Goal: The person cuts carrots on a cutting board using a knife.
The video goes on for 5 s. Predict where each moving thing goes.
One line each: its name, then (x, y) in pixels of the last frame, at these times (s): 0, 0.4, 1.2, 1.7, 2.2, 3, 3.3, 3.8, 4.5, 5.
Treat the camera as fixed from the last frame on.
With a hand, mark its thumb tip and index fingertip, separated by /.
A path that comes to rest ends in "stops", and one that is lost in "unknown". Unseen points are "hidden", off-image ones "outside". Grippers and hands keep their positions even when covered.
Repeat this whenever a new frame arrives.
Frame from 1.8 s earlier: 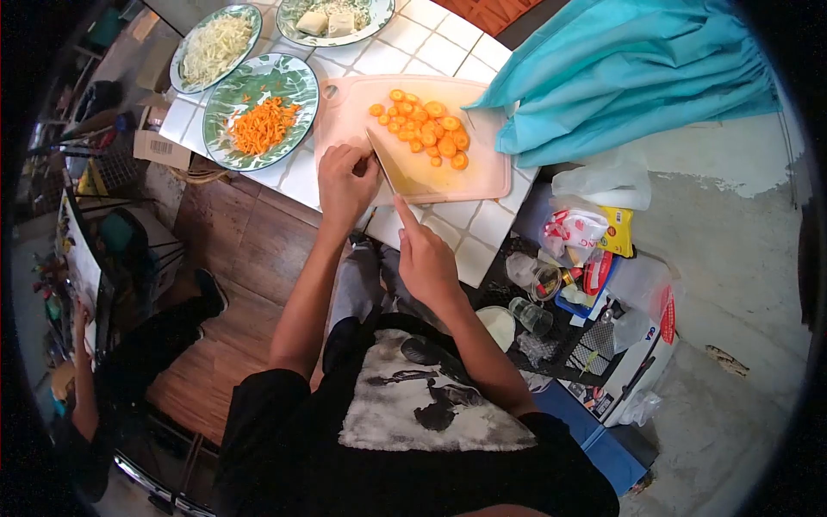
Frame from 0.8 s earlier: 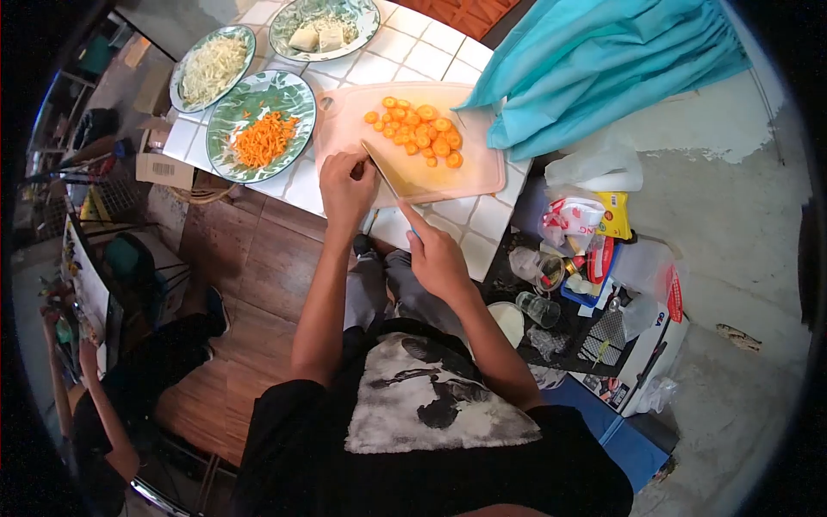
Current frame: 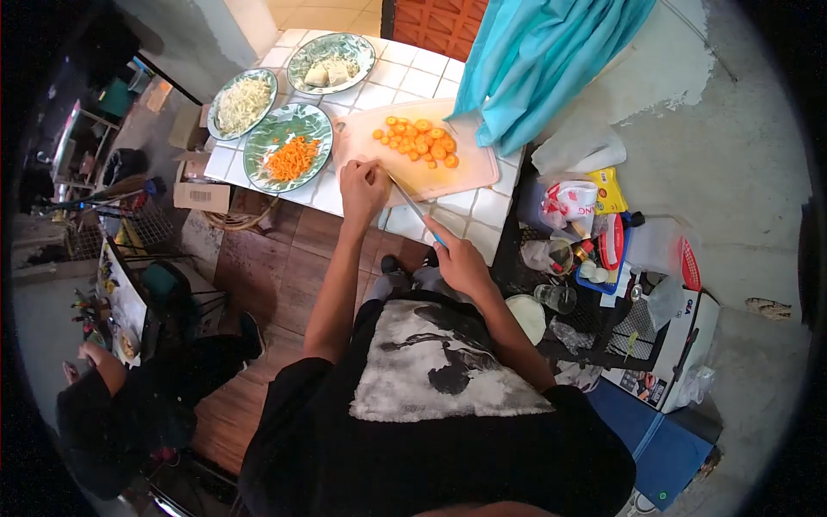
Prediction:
kitchen knife with blue handle: (416, 209) (427, 210) (444, 188) (440, 181) (442, 175) (440, 176) (448, 172) (470, 170) stops
left hand: (378, 169)/(376, 158) (384, 170)/(381, 167) (371, 170)/(366, 172) (373, 167)/(369, 170) (374, 167)/(372, 169) (388, 178)/(385, 172) (338, 162)/(338, 150) (349, 155)/(345, 144) (387, 180)/(382, 182) (392, 180)/(383, 179)
right hand: (435, 246)/(428, 216) (444, 242)/(437, 215) (461, 213)/(452, 190) (460, 206)/(450, 183) (461, 205)/(452, 183) (459, 202)/(450, 180) (462, 203)/(460, 178) (467, 203)/(476, 178) stops

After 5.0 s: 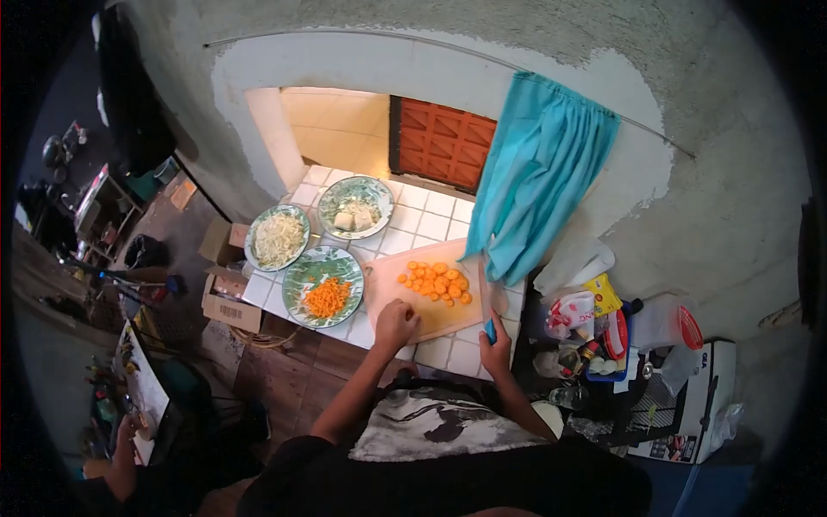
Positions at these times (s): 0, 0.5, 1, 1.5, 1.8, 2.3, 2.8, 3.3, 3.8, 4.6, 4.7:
kitchen knife with blue handle: (485, 302) (485, 301) (487, 305) (490, 303) (489, 301) (490, 303) (489, 302) (481, 305) (428, 323) stops
round carrot slice: (408, 283) (408, 283) (408, 283) (408, 283) (408, 283) (408, 279) (401, 285) (399, 301) stops
left hand: (418, 318)/(410, 318) (416, 320)/(413, 323) (417, 319)/(410, 316) (335, 288)/(330, 294) (328, 286)/(326, 284) (405, 281)/(402, 271) (400, 288)/(402, 282) (403, 305)/(399, 295) stops
right hand: (483, 334)/(491, 308) (482, 335)/(490, 309) (484, 332)/(493, 308) (485, 331)/(493, 308) (486, 328)/(494, 307) (486, 329)/(494, 308) (484, 330)/(492, 307) (478, 336)/(484, 314) (437, 349)/(431, 329) (438, 355)/(430, 331) (437, 357)/(430, 332)

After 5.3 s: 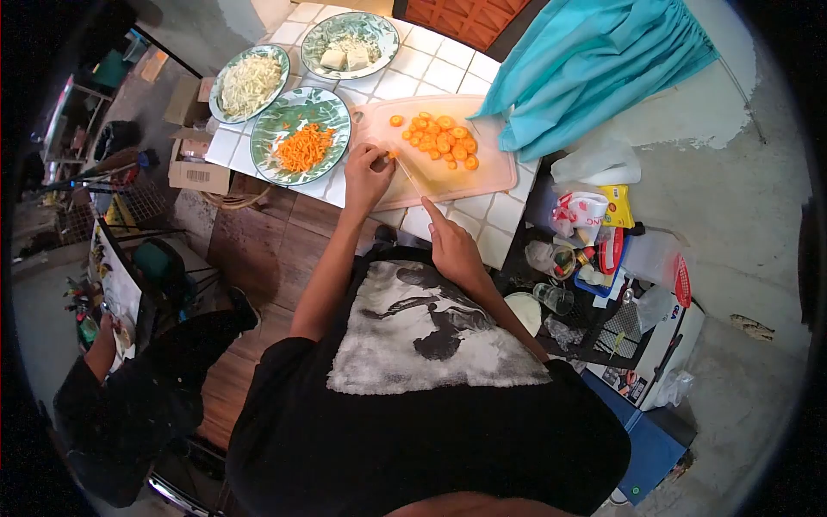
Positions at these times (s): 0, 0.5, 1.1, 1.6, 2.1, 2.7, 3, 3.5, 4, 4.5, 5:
kitchen knife with blue handle: (420, 190) (419, 192) (406, 173) (426, 194) (435, 191) (443, 181) (442, 177) (444, 177) (413, 164) (448, 182) (448, 179)
right hand: (431, 229)/(428, 196) (430, 230)/(427, 197) (417, 206)/(413, 178) (442, 225)/(434, 197) (458, 223)/(445, 197) (470, 206)/(453, 185) (472, 201)/(453, 182) (473, 199)/(454, 180) (443, 184)/(422, 166) (474, 201)/(456, 184) (474, 197)/(456, 180)

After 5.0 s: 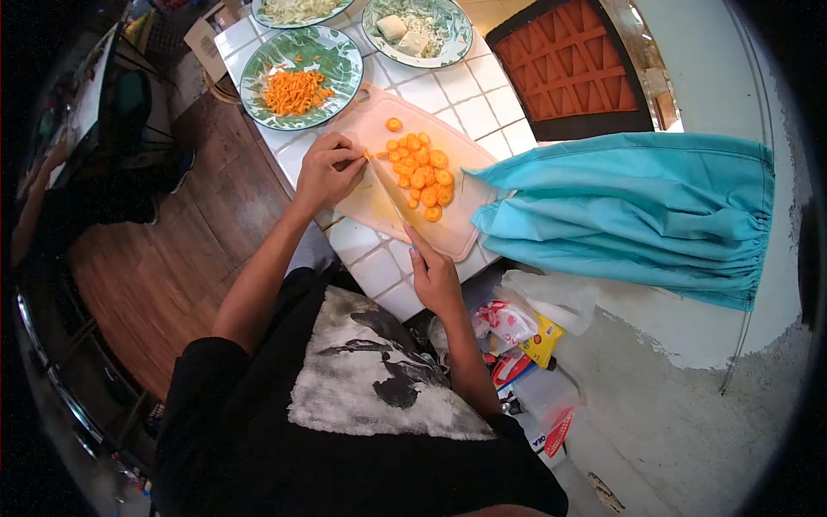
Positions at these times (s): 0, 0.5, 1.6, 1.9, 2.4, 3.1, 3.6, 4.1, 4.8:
kitchen knife with blue handle: (402, 217) (393, 200) (383, 186) (394, 212) (394, 220) (380, 188) (393, 223) (394, 221) (389, 217)
right hand: (413, 251)/(408, 224) (407, 231)/(401, 206) (395, 221)/(390, 194) (403, 241)/(398, 211) (405, 255)/(401, 224) (389, 224)/(386, 194) (401, 258)/(399, 228) (402, 254)/(398, 226) (399, 248)/(396, 217)

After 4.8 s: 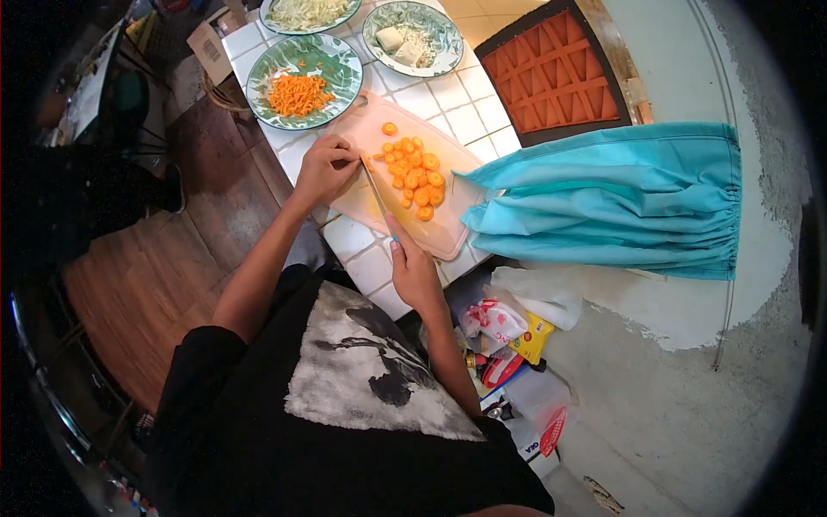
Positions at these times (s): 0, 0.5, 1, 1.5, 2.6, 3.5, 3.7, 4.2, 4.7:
kitchen knife with blue handle: (385, 213) (383, 215) (403, 235) (401, 230) (391, 220) (391, 222) (392, 223) (388, 224) (380, 201)
left hand: (356, 162)/(356, 156) (355, 159)/(353, 154) (358, 173)/(364, 164) (367, 174)/(366, 168) (365, 179)/(363, 173) (361, 167)/(360, 163) stops
right hand: (395, 243)/(392, 213) (390, 241)/(389, 212) (409, 271)/(410, 244) (408, 266)/(409, 239) (393, 255)/(395, 227) (399, 261)/(398, 233) (400, 262)/(399, 232) (393, 260)/(395, 229) (384, 232)/(384, 203)

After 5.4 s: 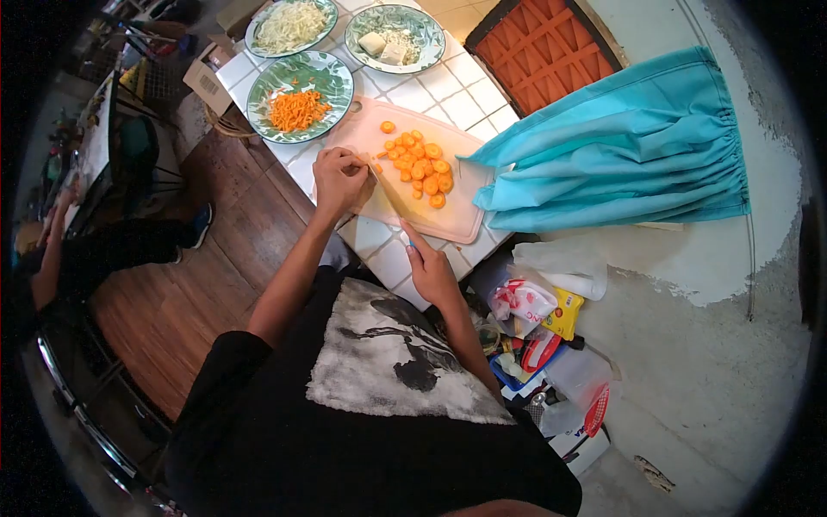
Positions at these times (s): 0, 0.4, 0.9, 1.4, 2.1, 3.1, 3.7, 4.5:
kitchen knife with blue handle: (398, 216) (388, 196) (392, 217) (399, 213) (391, 208) (403, 213) (390, 218) (390, 217)
left hand: (364, 168)/(361, 166) (362, 169)/(360, 167) (347, 164)/(345, 151) (359, 164)/(350, 163) (368, 162)/(350, 123) (347, 174)/(348, 168) (359, 172)/(357, 164) (356, 171)/(355, 165)
right hand: (408, 248)/(404, 219) (398, 222)/(392, 194) (404, 254)/(401, 224) (406, 248)/(406, 221) (401, 252)/(397, 221) (409, 252)/(413, 225) (403, 256)/(402, 229) (399, 249)/(398, 220)

